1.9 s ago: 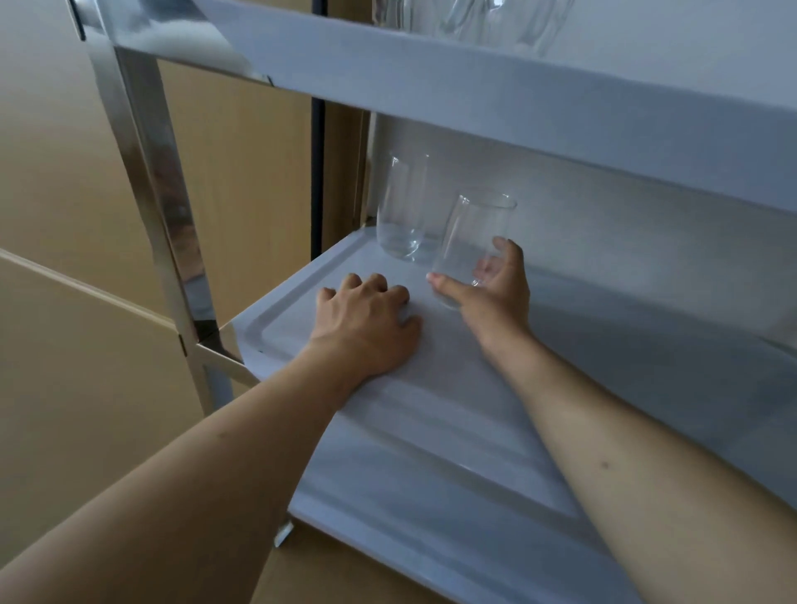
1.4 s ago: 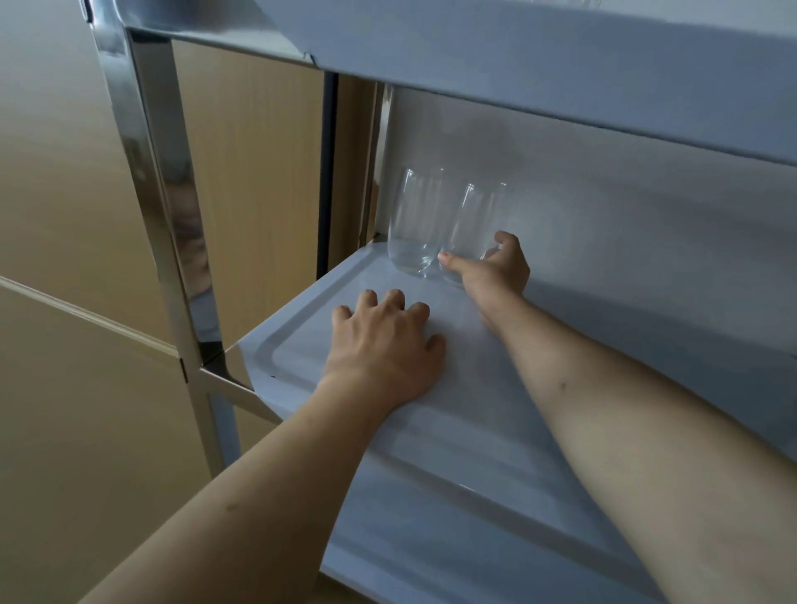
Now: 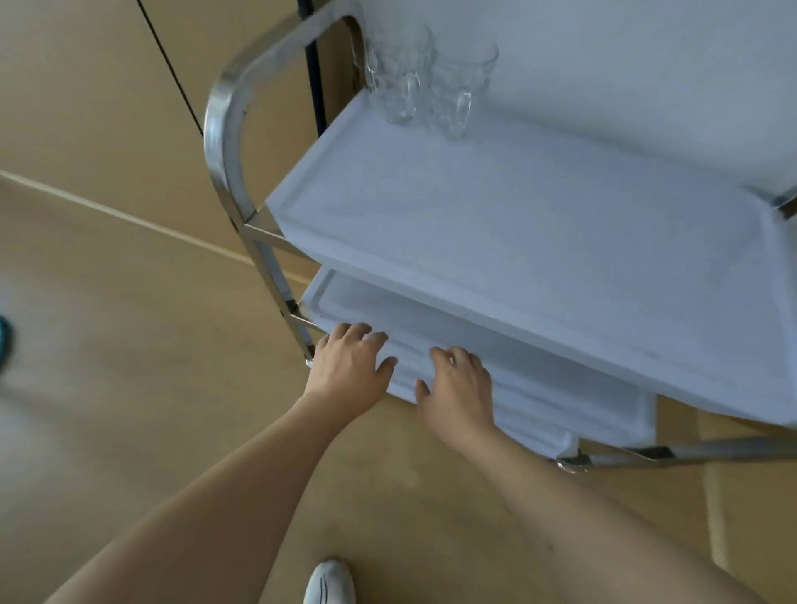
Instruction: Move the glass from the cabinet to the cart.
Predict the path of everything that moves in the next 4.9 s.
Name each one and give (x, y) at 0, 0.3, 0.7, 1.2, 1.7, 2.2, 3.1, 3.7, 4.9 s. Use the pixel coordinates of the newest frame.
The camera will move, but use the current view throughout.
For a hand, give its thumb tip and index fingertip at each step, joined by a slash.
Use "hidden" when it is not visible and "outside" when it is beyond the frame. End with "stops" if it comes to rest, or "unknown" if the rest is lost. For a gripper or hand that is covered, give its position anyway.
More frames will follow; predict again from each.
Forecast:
left hand: (391, 356)/(381, 334) (416, 396)/(401, 356) outside/(764, 282) outside unknown
right hand: (419, 375)/(433, 348) (452, 418)/(467, 377) outside outside unknown

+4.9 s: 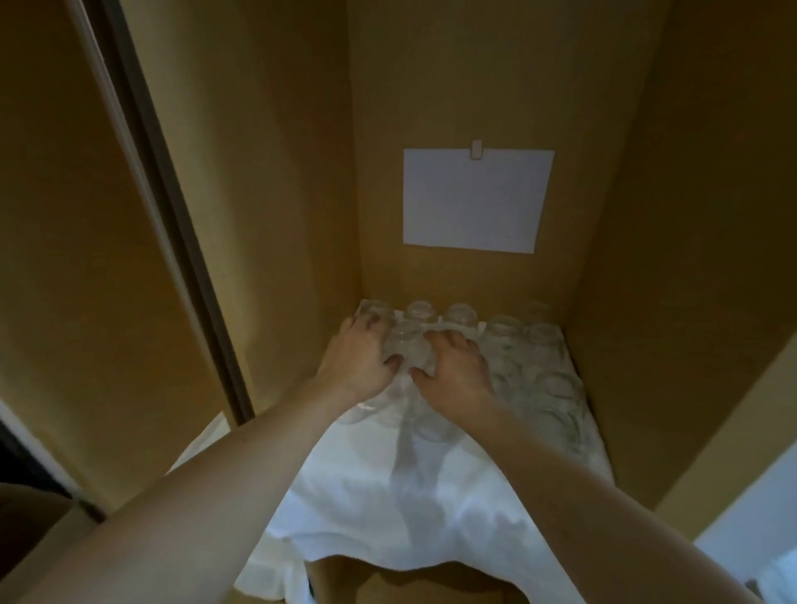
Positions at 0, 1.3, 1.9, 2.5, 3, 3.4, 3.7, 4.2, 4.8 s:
dimpled glass mug with handle: (536, 314) hidden (527, 304) (502, 257) (441, 241) (431, 227) (430, 226) (431, 221) (442, 202)
dimpled glass mug with handle: (375, 313) (375, 313) (375, 313) (375, 313) (375, 313) (379, 320) (383, 323) (374, 303) (386, 241)
left hand: (399, 357)/(393, 322) (493, 299)/(493, 276) (478, 291)/(477, 271) (455, 276)/(452, 257) (388, 292)/(393, 276) (392, 328)/(392, 303) (378, 342)/(392, 312) (378, 319)/(379, 281) (396, 234)/(379, 242)
right hand: (412, 366)/(428, 332) (520, 312)/(523, 295) (523, 327)/(526, 303) (501, 278)/(507, 243) (442, 247)/(469, 237) (437, 243)/(437, 242) (435, 246)/(433, 246) (435, 236)/(431, 240) (449, 213)/(438, 216)

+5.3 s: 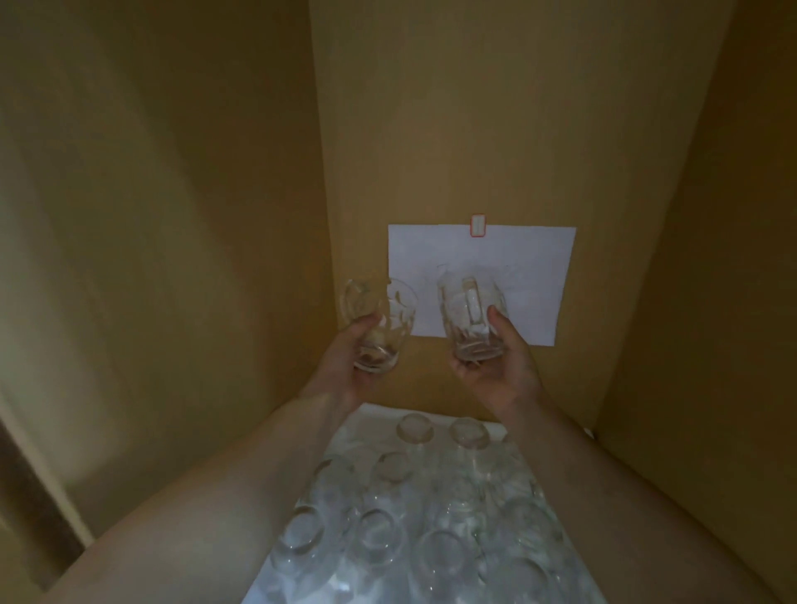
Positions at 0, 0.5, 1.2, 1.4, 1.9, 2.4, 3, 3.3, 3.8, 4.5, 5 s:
dimpled glass mug with handle: (472, 316) (486, 348) outside hidden hidden hidden hidden hidden hidden hidden hidden
dimpled glass mug with handle: (380, 324) (374, 341) (421, 536) outside hidden hidden hidden hidden hidden hidden hidden
left hand: (387, 319)/(393, 320) (379, 343)/(399, 344) (387, 499)/(481, 507) outside unknown
right hand: (479, 308)/(465, 314) (488, 338)/(471, 338) outside unknown

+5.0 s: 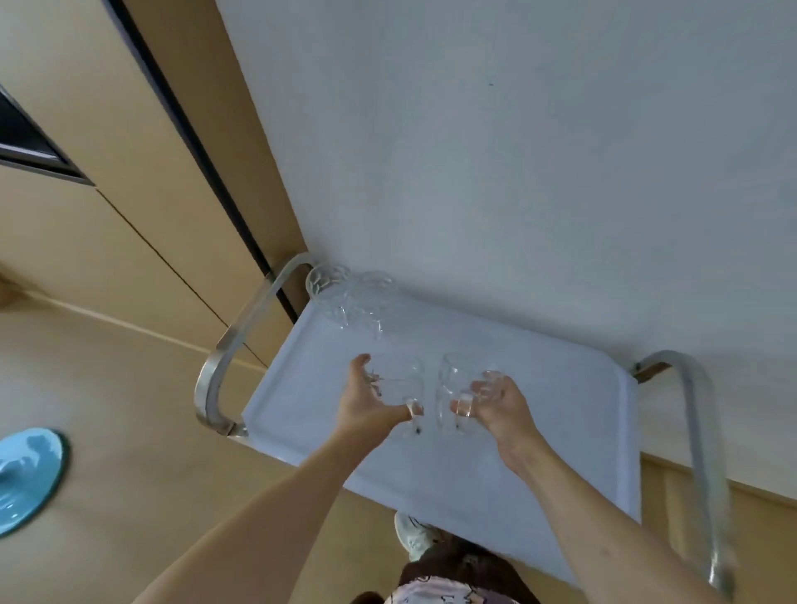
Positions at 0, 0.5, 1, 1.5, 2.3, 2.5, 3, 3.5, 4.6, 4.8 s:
dimpled glass mug with handle: (464, 391) (472, 372) (479, 394) (470, 382) (475, 330) (473, 326) (468, 321) (483, 326) (475, 328) (475, 328)
dimpled glass mug with handle: (396, 389) (410, 357) (409, 368) (422, 363) (433, 315) (431, 313) (424, 312) stops
left hand: (424, 407)/(376, 354) (433, 387)/(396, 335) (408, 398)/(395, 341) (408, 385)/(434, 334) (430, 335)/(442, 289) (433, 335)/(438, 287) (372, 329)/(397, 274) (385, 320)/(391, 269) (583, 429)/(618, 355) outside
right hand: (448, 407)/(475, 380) (451, 394)/(483, 356) (472, 414)/(500, 372) (444, 397)/(490, 348) (463, 346)/(492, 298) (462, 342)/(490, 293) (432, 323)/(473, 284) (419, 326)/(451, 287) (608, 466)/(705, 429) outside

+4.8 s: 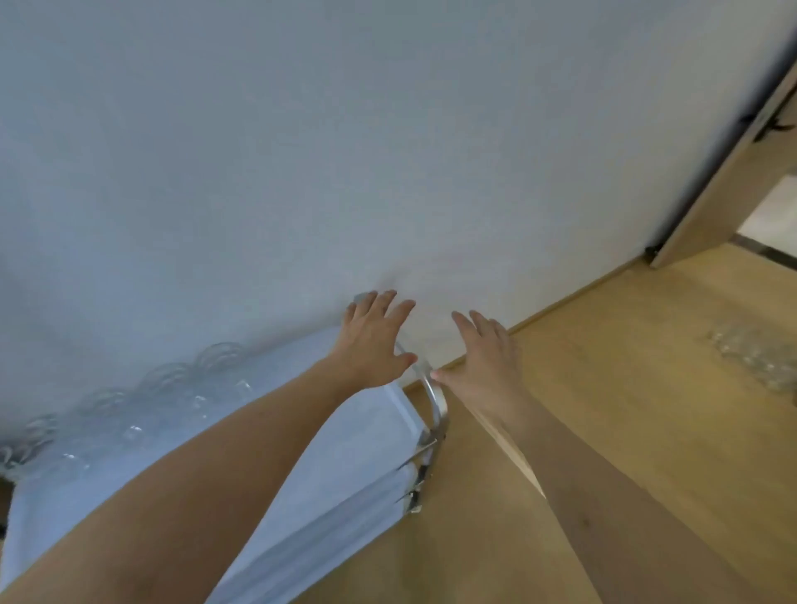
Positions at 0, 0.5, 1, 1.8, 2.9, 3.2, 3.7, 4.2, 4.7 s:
left hand: (415, 352)/(408, 296) (690, 379)/(695, 319) outside outside outside outside outside outside outside
right hand: (431, 366)/(457, 307) (689, 396)/(742, 351) outside outside outside outside outside outside outside

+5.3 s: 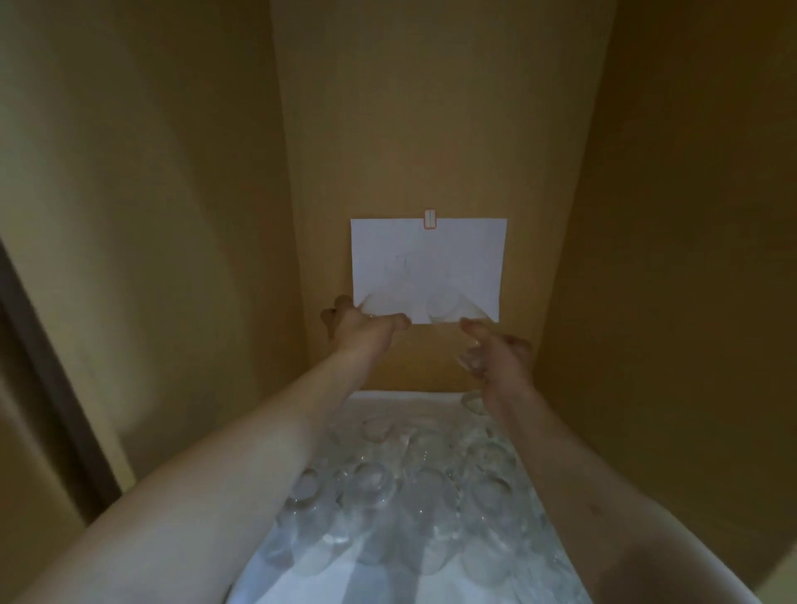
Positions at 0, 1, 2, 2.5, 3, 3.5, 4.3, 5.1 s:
tall clear glass tumbler: (390, 296) (478, 396) hidden hidden hidden hidden hidden hidden
tall clear glass tumbler: (458, 318) (614, 481) hidden hidden hidden hidden hidden hidden
left hand: (409, 317)/(358, 301) (532, 451)/(469, 382) unknown
right hand: (457, 321)/(473, 340) (555, 535)/(610, 451) unknown

